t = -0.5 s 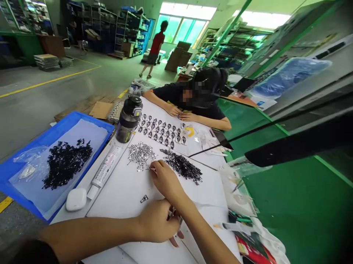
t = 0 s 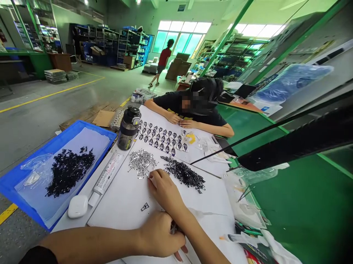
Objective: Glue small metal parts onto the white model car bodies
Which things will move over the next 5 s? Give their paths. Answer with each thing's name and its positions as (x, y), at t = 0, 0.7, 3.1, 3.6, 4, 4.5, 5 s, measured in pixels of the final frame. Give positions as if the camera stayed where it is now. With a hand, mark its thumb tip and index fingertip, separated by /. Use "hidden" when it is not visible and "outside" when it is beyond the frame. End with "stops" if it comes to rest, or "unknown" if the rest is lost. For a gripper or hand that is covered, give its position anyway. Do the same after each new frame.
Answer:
white model car body: (174, 227) (172, 218) (171, 217) (172, 221) (174, 223) stops
needle-tip glue bottle: (196, 215) (196, 215) (196, 215) (201, 218) outside outside outside
small metal part: (149, 177) (179, 212) hidden hidden hidden hidden hidden
left hand: (182, 241)/(184, 246) (186, 225)/(186, 218) (180, 223)/(177, 207) (182, 223)/(177, 208) (195, 237)/(176, 205) stops
right hand: (152, 179)/(149, 178) (184, 221)/(185, 209) unknown

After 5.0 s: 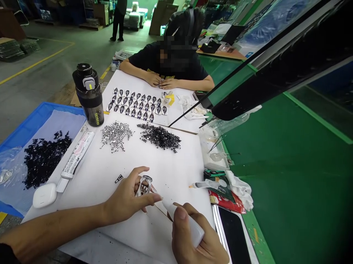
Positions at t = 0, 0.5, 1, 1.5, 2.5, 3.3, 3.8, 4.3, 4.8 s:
needle-tip glue bottle: (186, 223) (187, 223) (188, 234) (184, 230) (193, 198) (164, 179) stops
thin metal rod: hidden hidden hidden hidden hidden hidden (225, 152) (200, 167) (166, 187)
left hand: (161, 196)/(149, 169) (161, 196)/(149, 168) (162, 200)/(149, 169) (162, 197)/(150, 169) (156, 187)/(150, 169) (152, 187)/(153, 174) stops
right hand: (178, 204)/(173, 222) (176, 204)/(173, 223) (175, 213)/(175, 226) (174, 212)/(173, 223) (190, 196)/(186, 187) (250, 158)/(257, 150) (242, 148)/(238, 147) unknown

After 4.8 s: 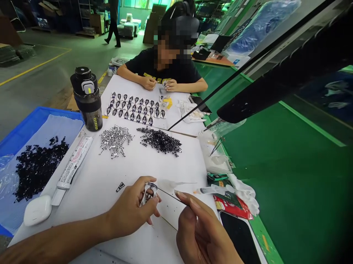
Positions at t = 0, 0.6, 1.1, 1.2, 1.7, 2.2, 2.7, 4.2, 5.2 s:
white model car body: (148, 194) (148, 193) (148, 193) (148, 193) (149, 197) (151, 200) (158, 211) (152, 211) (153, 207)
clear plastic syringe: (213, 190) (213, 190) (213, 190) (213, 190) (213, 190) (213, 190) (268, 218) (198, 221) (262, 212)
thin metal rod: (172, 197) (174, 197) (173, 194) (182, 202) (267, 158) hidden hidden hidden hidden
left hand: (158, 196)/(158, 181) (157, 196)/(157, 181) (157, 195)/(157, 182) (157, 195)/(157, 182) (159, 196)/(157, 184) (163, 195)/(160, 183) (162, 197)/(165, 191) (155, 200)/(166, 198) (153, 196)/(164, 193)
right hand: (181, 212)/(191, 201) (187, 209)/(193, 196) (187, 208)/(186, 195) (203, 227)/(208, 213) (295, 159)/(295, 153) (251, 178)/(256, 167) (249, 201)/(232, 189) (215, 206)/(180, 214) (252, 189)/(225, 194)

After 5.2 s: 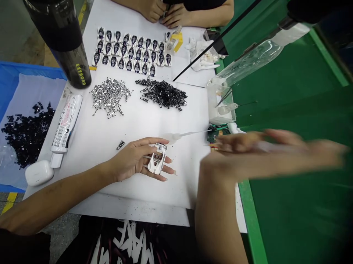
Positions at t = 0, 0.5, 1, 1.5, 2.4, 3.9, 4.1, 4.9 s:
clear plastic syringe: (270, 148) (249, 181) (214, 167) (209, 164) (207, 167) (214, 137) stops
right hand: (271, 127)/(236, 136) (308, 167)/(239, 169) (249, 148)/(204, 165) (241, 144)/(197, 164) (241, 145)/(200, 167) unknown

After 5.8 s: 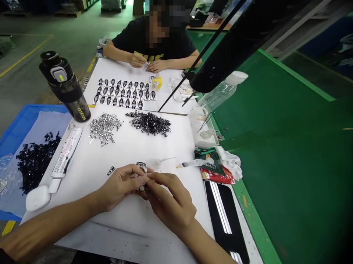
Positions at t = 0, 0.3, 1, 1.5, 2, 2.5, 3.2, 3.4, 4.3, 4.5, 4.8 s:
white model car body: (142, 175) (137, 169) (138, 172) (137, 171) (135, 169) (139, 170) (151, 172) (149, 177) (144, 178) (143, 177) (142, 175)
small metal part: hidden hidden (143, 174) (138, 170) (135, 167) (139, 169) hidden hidden hidden hidden hidden
left hand: (148, 177)/(146, 182) (145, 175)/(141, 184) (131, 158)/(141, 156) (134, 163)/(140, 157) (132, 160)/(136, 154) (133, 162)/(135, 155) (140, 165)/(143, 169) (140, 170)/(144, 173) (141, 174)/(142, 180) (141, 173)/(140, 178) (140, 170)/(138, 163)
right hand: (151, 183)/(144, 180) (146, 184)/(144, 179) (151, 182)/(146, 172) (141, 181)/(134, 176) (139, 181)/(134, 171) (142, 178)/(146, 171) (151, 173)/(156, 171) (152, 179)/(154, 175) (151, 176)/(147, 168) (148, 176)/(145, 168) (147, 177)/(144, 170)

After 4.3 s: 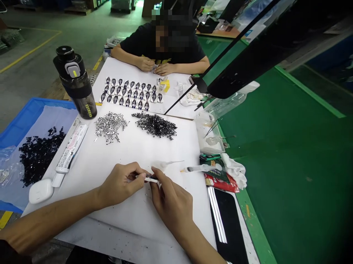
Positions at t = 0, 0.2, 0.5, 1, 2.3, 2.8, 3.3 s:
white model car body: (149, 180) (148, 178) (148, 176) (145, 173) (145, 120) (156, 97) (158, 99)
left hand: (147, 176)/(147, 181) (147, 175)/(145, 179) (146, 171)/(144, 164) (144, 167)/(144, 163) (157, 114)/(152, 112) (185, 99)/(180, 95) (180, 88)/(174, 88)
right hand: (156, 178)/(152, 169) (154, 178)/(151, 169) (152, 179)/(149, 171) (146, 177)/(144, 168) (272, 188)/(265, 183) (275, 190)/(267, 185) (272, 190)/(262, 184)

